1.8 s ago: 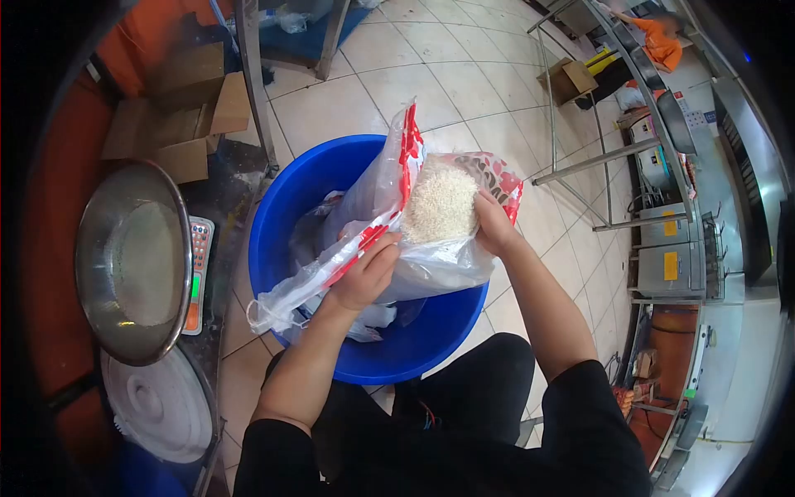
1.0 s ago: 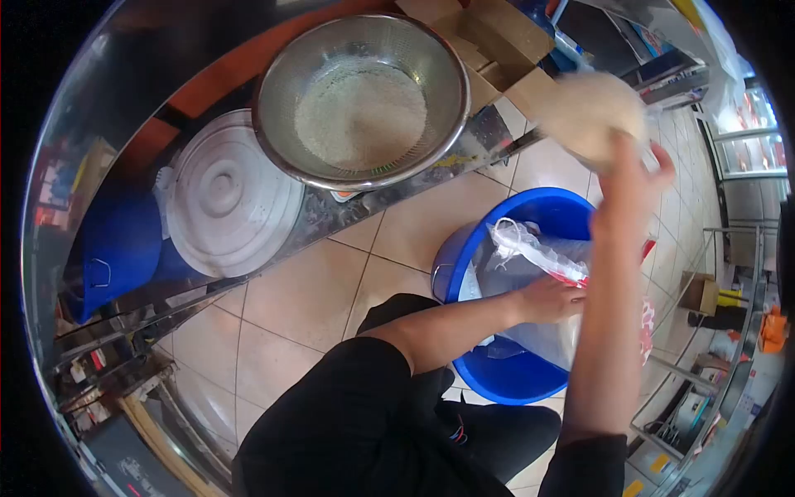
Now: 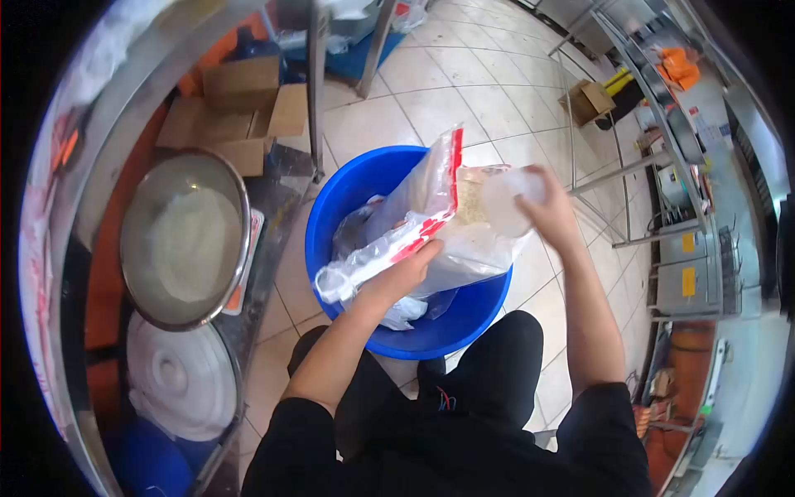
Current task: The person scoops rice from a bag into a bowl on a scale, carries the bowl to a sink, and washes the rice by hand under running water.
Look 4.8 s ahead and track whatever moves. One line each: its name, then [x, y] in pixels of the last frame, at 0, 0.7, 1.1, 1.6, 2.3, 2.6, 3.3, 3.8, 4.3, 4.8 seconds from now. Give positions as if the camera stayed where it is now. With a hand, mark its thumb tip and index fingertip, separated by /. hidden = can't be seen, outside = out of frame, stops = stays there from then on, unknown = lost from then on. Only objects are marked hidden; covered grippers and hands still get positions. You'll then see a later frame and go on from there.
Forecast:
clear plastic scoop cup: [509, 201] [449, 212] [490, 185] [487, 143] [379, 105] [323, 93] [413, 169] [450, 205] [455, 142] [153, 175]
white and red plastic rice bag: [441, 234] [467, 235] [458, 243] [424, 233] [416, 225] [407, 249] [453, 231] [457, 234] [418, 249] [352, 296]
left hand: [432, 250]/[440, 244] [454, 236]/[457, 228] [437, 242]/[432, 239] [420, 251]/[418, 244] [392, 269]/[408, 248] [390, 204]/[412, 198] [433, 255]/[436, 246] [443, 247]/[447, 233] [428, 247]/[432, 231] [404, 232]/[418, 211]
right hand: [519, 199]/[530, 165] [457, 205]/[445, 197] [517, 178]/[501, 169] [512, 134]/[490, 133] [178, 181]/[169, 153] [352, 65]/[362, 66] [427, 224]/[422, 206] [468, 201]/[462, 194] [479, 138]/[473, 136] [159, 189]/[137, 152]

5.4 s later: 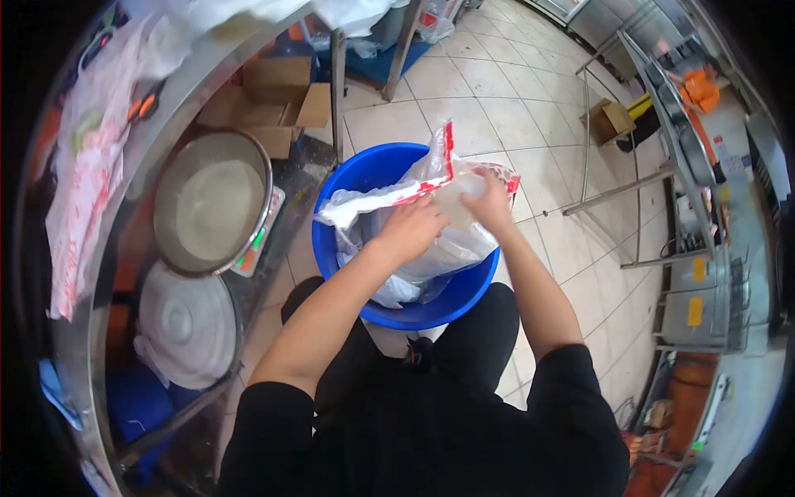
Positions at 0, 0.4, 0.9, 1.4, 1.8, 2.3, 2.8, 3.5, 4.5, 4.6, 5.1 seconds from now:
clear plastic scoop cup: [465, 195] [469, 191] [473, 186] [395, 130] [198, 159] [478, 171] [471, 181] [461, 194] [205, 150] [227, 118] [457, 196]
white and red plastic rice bag: [441, 224] [469, 221] [451, 222] [412, 229] [348, 266] [427, 221] [449, 216] [445, 224] [380, 250] [362, 257] [419, 229]
left hand: [437, 231]/[440, 223] [445, 231]/[453, 217] [428, 233]/[423, 220] [425, 221]/[427, 196] [391, 210]/[405, 194] [423, 227]/[425, 225] [427, 234]/[431, 228] [431, 236]/[435, 225] [401, 197]/[417, 182] [412, 224]/[424, 202] [426, 237]/[432, 231]
right hand: [464, 194]/[476, 168] [423, 215]/[427, 200] [498, 183]/[492, 175] [411, 124]/[426, 120] [201, 166]/[189, 132] [492, 157]/[503, 146] [422, 218]/[421, 197] [482, 188]/[477, 176] [212, 158]/[200, 125] [220, 137]/[229, 98] [459, 202]/[471, 173]

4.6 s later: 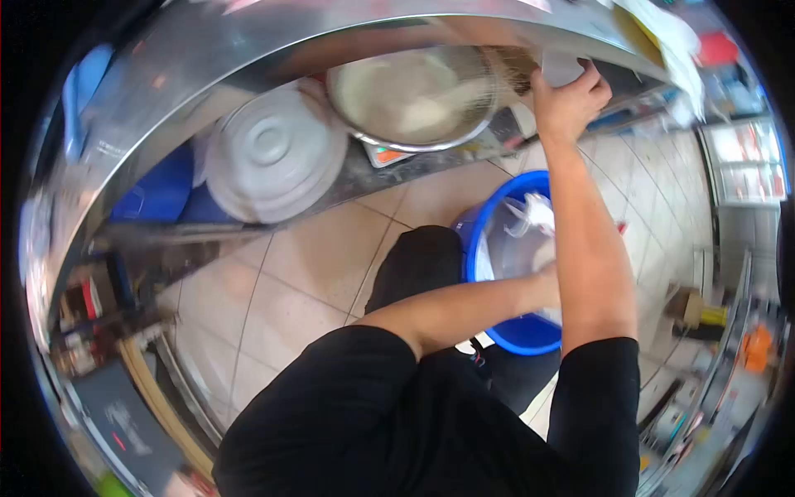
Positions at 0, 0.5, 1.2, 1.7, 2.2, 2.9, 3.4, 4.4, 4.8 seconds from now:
clear plastic scoop cup: [560, 67] [605, 278] [569, 272] [623, 280] [565, 105] [551, 99] [621, 235] [626, 231] [589, 253]
white and red plastic rice bag: [532, 261] [578, 280] [576, 290] [581, 285] [543, 265] [536, 265] [553, 272] stops
left hand: [593, 280]/[606, 272] [580, 290]/[582, 289] [559, 286]/[582, 241] [562, 285]/[585, 234] [555, 275]/[579, 238] [542, 278]/[565, 242] [545, 278]/[568, 245] [550, 271]/[574, 256] [570, 281]/[581, 268]
right hand: [536, 68]/[581, 61] [602, 283]/[625, 273] [574, 280]/[576, 271] [632, 298]/[629, 283] [567, 98]/[600, 109] [571, 106]/[559, 103] [645, 240]/[633, 231] [652, 234]/[635, 218] [582, 266]/[596, 253]

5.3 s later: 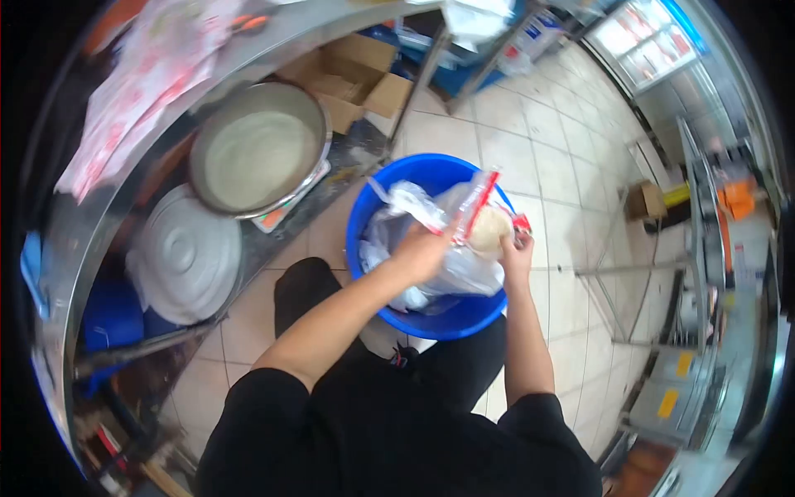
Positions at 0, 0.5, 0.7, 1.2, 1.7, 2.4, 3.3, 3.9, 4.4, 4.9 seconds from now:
clear plastic scoop cup: [494, 231] [515, 229] [510, 223] [516, 219] [474, 162] [299, 89] [492, 224] [492, 231] [520, 223] [525, 217]
white and red plastic rice bag: [457, 242] [463, 237] [461, 238] [466, 242] [438, 252] [410, 255] [430, 236] [444, 236] [441, 233] [436, 231]
left hand: [439, 249]/[456, 209] [432, 257]/[439, 209] [434, 260]/[445, 211] [442, 259]/[436, 206] [397, 289]/[380, 243] [378, 232]/[384, 220] [381, 237]/[389, 225] [376, 235]/[385, 222] [377, 231]/[384, 221] [373, 219]/[392, 219]
right hand: [503, 233]/[516, 230] [522, 231]/[542, 224] [513, 226]/[535, 220] [517, 223]/[541, 212] [495, 158]/[494, 151] [296, 74]/[316, 57] [485, 238]/[499, 217] [497, 224]/[513, 221] [523, 222]/[546, 220] [533, 217]/[555, 216]

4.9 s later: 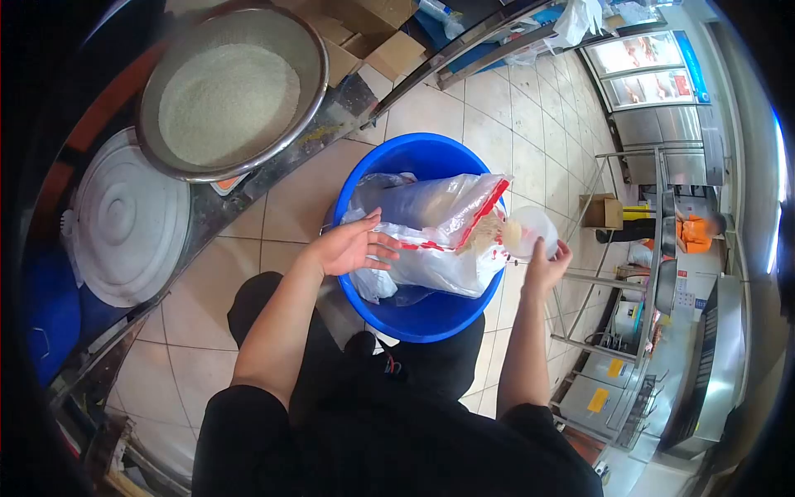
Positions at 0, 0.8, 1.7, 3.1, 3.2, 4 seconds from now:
clear plastic scoop cup: [530, 232] [300, 35] [316, 33] [471, 228] [480, 247] [481, 247]
left hand: [375, 208]/[392, 209] [375, 205]/[392, 217] [383, 214]/[395, 218] [381, 241]/[394, 233] [370, 231]/[383, 235] [331, 240]/[326, 230]
right hand: [541, 235]/[559, 238] [301, 19]/[352, 6] [330, 16]/[355, 14] [477, 246]/[495, 230] [489, 246]/[499, 234] [513, 286]/[526, 284]

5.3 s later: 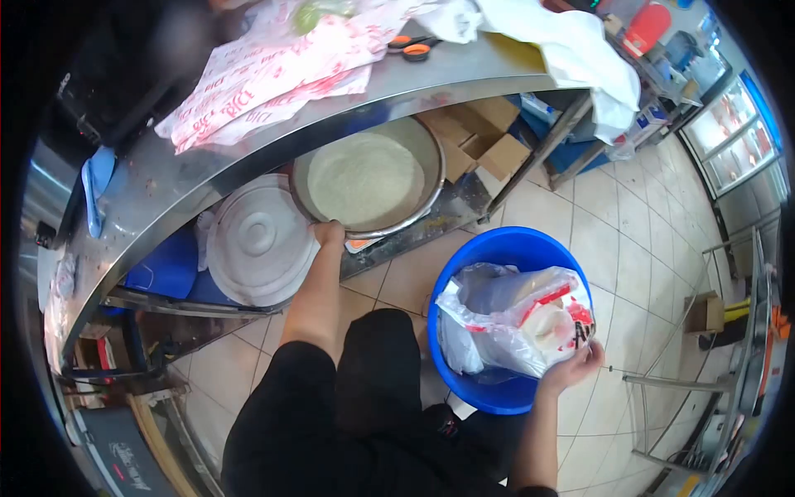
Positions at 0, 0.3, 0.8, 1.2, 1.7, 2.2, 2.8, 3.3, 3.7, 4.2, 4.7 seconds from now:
large steel bowl: [366, 174] [364, 199] [343, 252] [566, 299] hidden [765, 306] [758, 231] [750, 188] [754, 194] [754, 189] [762, 213]
left hand: [336, 217]/[313, 220] [321, 245]/[307, 247] [273, 304]/[262, 291] unknown
right hand: [586, 344]/[590, 338] [454, 179]/[465, 173] [423, 234]/[430, 235] unknown

